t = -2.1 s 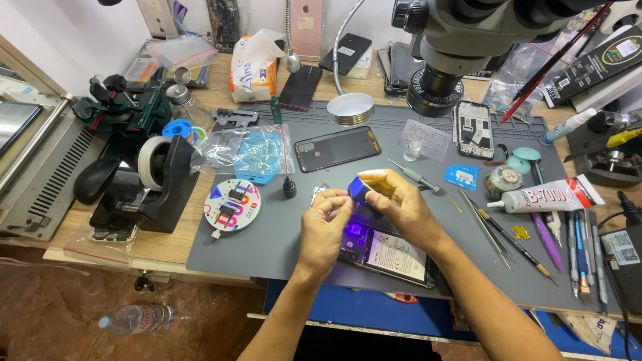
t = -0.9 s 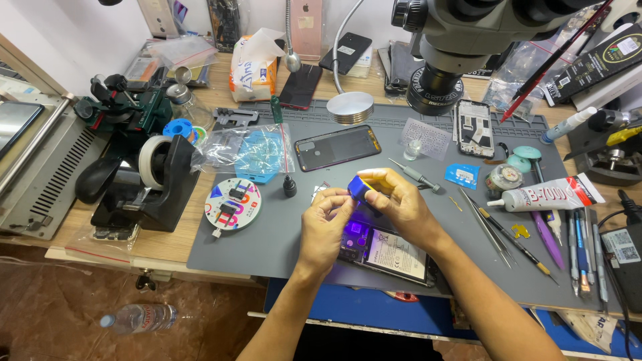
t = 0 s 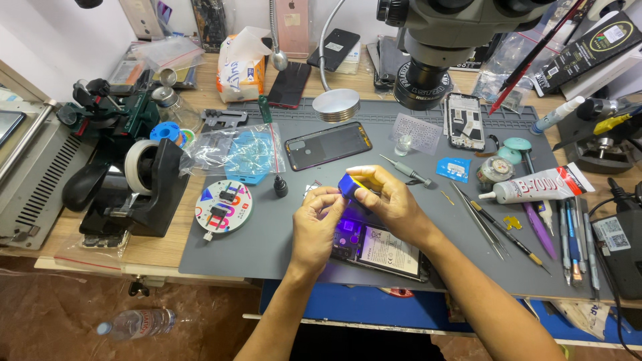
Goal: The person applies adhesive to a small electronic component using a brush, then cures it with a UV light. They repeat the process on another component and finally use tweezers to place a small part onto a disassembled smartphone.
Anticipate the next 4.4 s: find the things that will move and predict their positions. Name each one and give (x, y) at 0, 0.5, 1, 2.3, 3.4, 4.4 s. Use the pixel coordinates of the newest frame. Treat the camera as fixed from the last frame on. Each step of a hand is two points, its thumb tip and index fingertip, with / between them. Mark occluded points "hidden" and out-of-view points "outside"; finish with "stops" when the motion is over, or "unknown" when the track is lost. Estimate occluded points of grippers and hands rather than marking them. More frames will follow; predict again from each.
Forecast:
blue and yellow UV lamp: (354, 187) (355, 187) (354, 187) (371, 177) (449, 205) (449, 205)
tiny thin phone button strip: hidden hidden hidden (348, 195) (336, 168) (337, 167)
left hand: (346, 199)/(349, 200) (344, 199)/(349, 200) (344, 198)/(349, 199) (344, 195)/(347, 195) (333, 164)/(338, 167) (336, 167)/(342, 169)
right hand: (358, 189)/(349, 169) (358, 190)/(348, 169) (359, 188)/(348, 169) (368, 180)/(365, 159) (339, 167)/(336, 168) (344, 169)/(344, 169)

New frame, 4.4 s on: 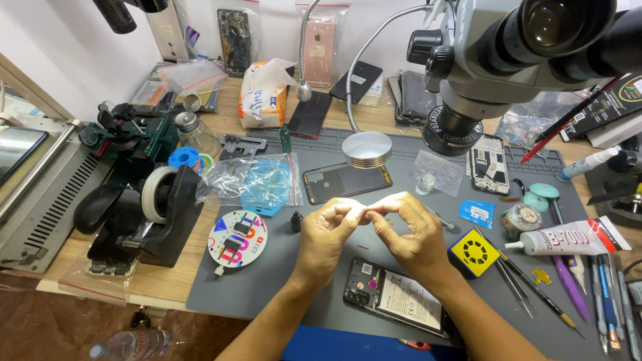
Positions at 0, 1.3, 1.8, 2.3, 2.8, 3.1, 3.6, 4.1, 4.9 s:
black and gold pen-shaped applicator tool: (536, 289) (536, 289) (528, 279) (572, 306) (375, 216) (381, 221) (378, 235) (377, 236) (385, 224)
small black adhesive bottle: (297, 221) (297, 221) (297, 221) (297, 221) (297, 221) (308, 230) stops
left hand: (363, 210)/(369, 211) (369, 244)/(366, 244) (359, 224)/(367, 222) (272, 227)/(273, 221) (285, 230)/(291, 230) (291, 234)/(298, 234) stops
right hand: (371, 213)/(372, 212) (415, 230)/(408, 231) (535, 288)/(534, 280) (542, 302)/(535, 285) (353, 218)/(346, 210) (360, 223)/(353, 214) (358, 236)/(351, 230) (356, 239)/(348, 234) (362, 224)/(360, 220)

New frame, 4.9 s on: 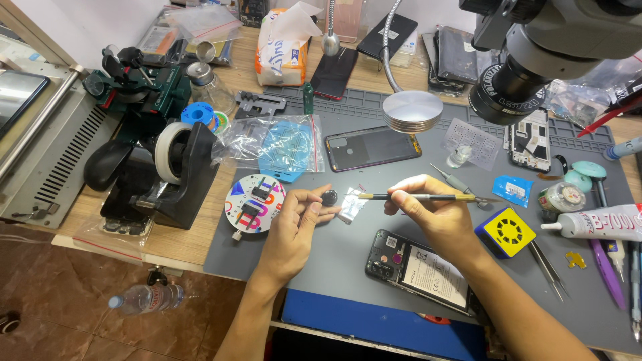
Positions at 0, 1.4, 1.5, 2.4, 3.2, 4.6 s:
black and gold pen-shaped applicator tool: (421, 197) (413, 208) (415, 204) (414, 203) (422, 194) (437, 195)
left hand: (315, 202)/(322, 203) (321, 205)/(324, 202) (320, 205)/(324, 204) (322, 206)/(326, 204) (318, 205)/(323, 197) (339, 224)/(339, 220)
right hand: (394, 195)/(390, 191) (383, 205)/(376, 204) (385, 203)/(379, 200) (386, 201)/(378, 197) (393, 190)/(387, 186) (402, 182)/(387, 184)

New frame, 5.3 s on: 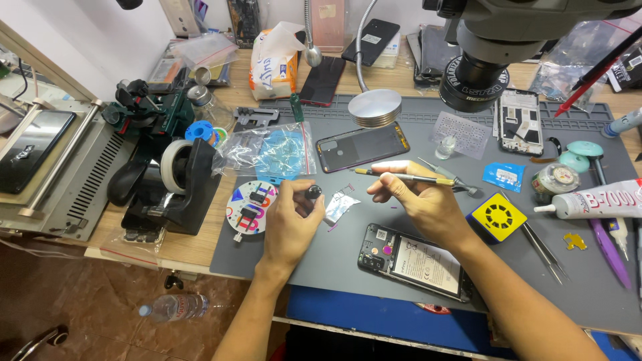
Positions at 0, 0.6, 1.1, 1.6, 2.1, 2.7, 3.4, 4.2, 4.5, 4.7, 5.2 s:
black and gold pen-shaped applicator tool: (409, 178) (406, 177) (393, 188) (391, 190) (393, 192) (395, 191) (396, 192) (395, 190) (394, 190) (394, 190) (403, 180)
small black adhesive bottle: (312, 194) (323, 205) (319, 209) (317, 209) (316, 208) (314, 206) (314, 207) (314, 208) (314, 208) (315, 208) (310, 194)
left hand: (320, 199)/(309, 187) (319, 199)/(319, 196) (321, 199)/(316, 204) (316, 197)/(314, 204) (314, 196)/(314, 204) (304, 191)/(311, 201) (303, 190)/(312, 201) (304, 191)/(312, 202) (305, 192)/(312, 202) (305, 192)/(312, 202) (315, 202)/(304, 194)
right hand: (380, 176)/(371, 169) (378, 178)/(375, 185) (367, 194)/(364, 194) (364, 199)/(361, 197) (366, 201)/(361, 198) (366, 203)/(358, 197) (368, 203)/(359, 197) (368, 201)/(360, 194) (366, 203)/(357, 197) (367, 203)/(359, 196) (379, 188)/(370, 187)

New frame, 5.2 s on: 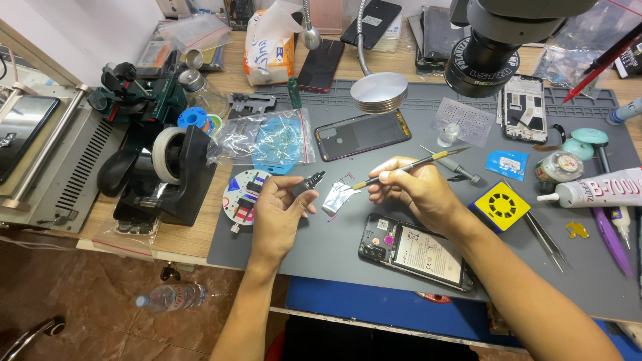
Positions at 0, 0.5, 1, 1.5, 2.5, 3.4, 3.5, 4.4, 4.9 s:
black and gold pen-shaped applicator tool: (404, 168) (410, 163) (414, 161) (424, 157) (465, 170) (465, 175) (465, 176) (458, 175) (453, 179)
tiny thin phone button strip: (331, 219) (331, 219) (331, 219) (341, 216) (382, 152) (385, 155) (385, 156) (377, 153) (376, 153)
left hand: (314, 191)/(302, 183) (317, 190)/(312, 176) (320, 217)/(314, 217) (337, 225)/(334, 227) (371, 145)/(378, 140) (379, 158)/(384, 150) (378, 159)/(384, 151) (377, 157)/(377, 150) (375, 156)/(374, 150)
right hand: (380, 177)/(371, 175) (385, 166)/(376, 165) (389, 163)/(380, 163) (397, 161)/(387, 163) (416, 158)/(413, 151) (415, 161)/(418, 157) (416, 162)/(418, 157) (408, 158)/(415, 153) (406, 161)/(410, 156)

